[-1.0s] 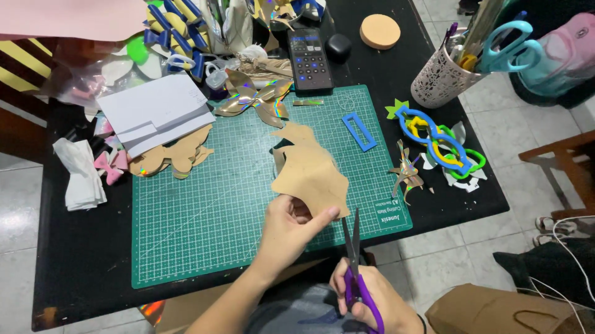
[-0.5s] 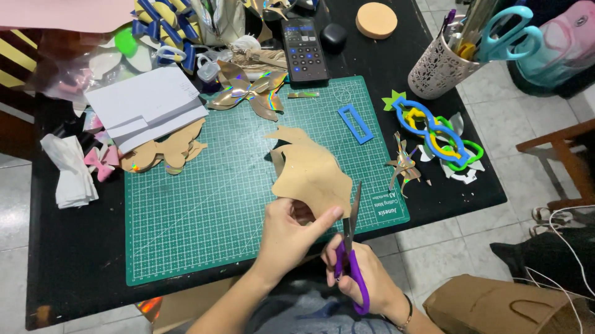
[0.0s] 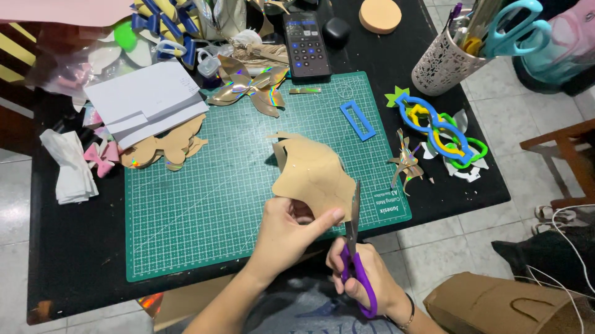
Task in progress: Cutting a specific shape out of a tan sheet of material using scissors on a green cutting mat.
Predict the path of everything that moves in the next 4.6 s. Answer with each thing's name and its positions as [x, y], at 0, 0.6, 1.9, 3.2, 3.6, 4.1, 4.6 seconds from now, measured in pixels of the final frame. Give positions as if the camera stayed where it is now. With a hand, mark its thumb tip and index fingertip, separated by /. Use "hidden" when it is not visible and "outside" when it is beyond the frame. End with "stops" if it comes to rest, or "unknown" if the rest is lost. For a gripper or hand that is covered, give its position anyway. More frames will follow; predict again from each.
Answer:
tan sheet of material: [313, 177] [317, 183] [323, 186] [324, 189] [323, 196] stops
purple-handled scissors: [353, 252] [357, 255] [360, 251] [363, 253] [356, 261] stops
left hand: [339, 214]/[333, 200] [341, 222]/[327, 218] [339, 229]/[331, 220] [331, 215]/[330, 193] [337, 224]/[327, 186] [339, 227]/[328, 187] [340, 228]/[333, 201]
right hand: [351, 285]/[344, 272] [357, 291]/[345, 273] [367, 290]/[362, 273] [359, 287]/[372, 278] [352, 290]/[349, 283] [352, 290]/[347, 279] [349, 288]/[353, 283]

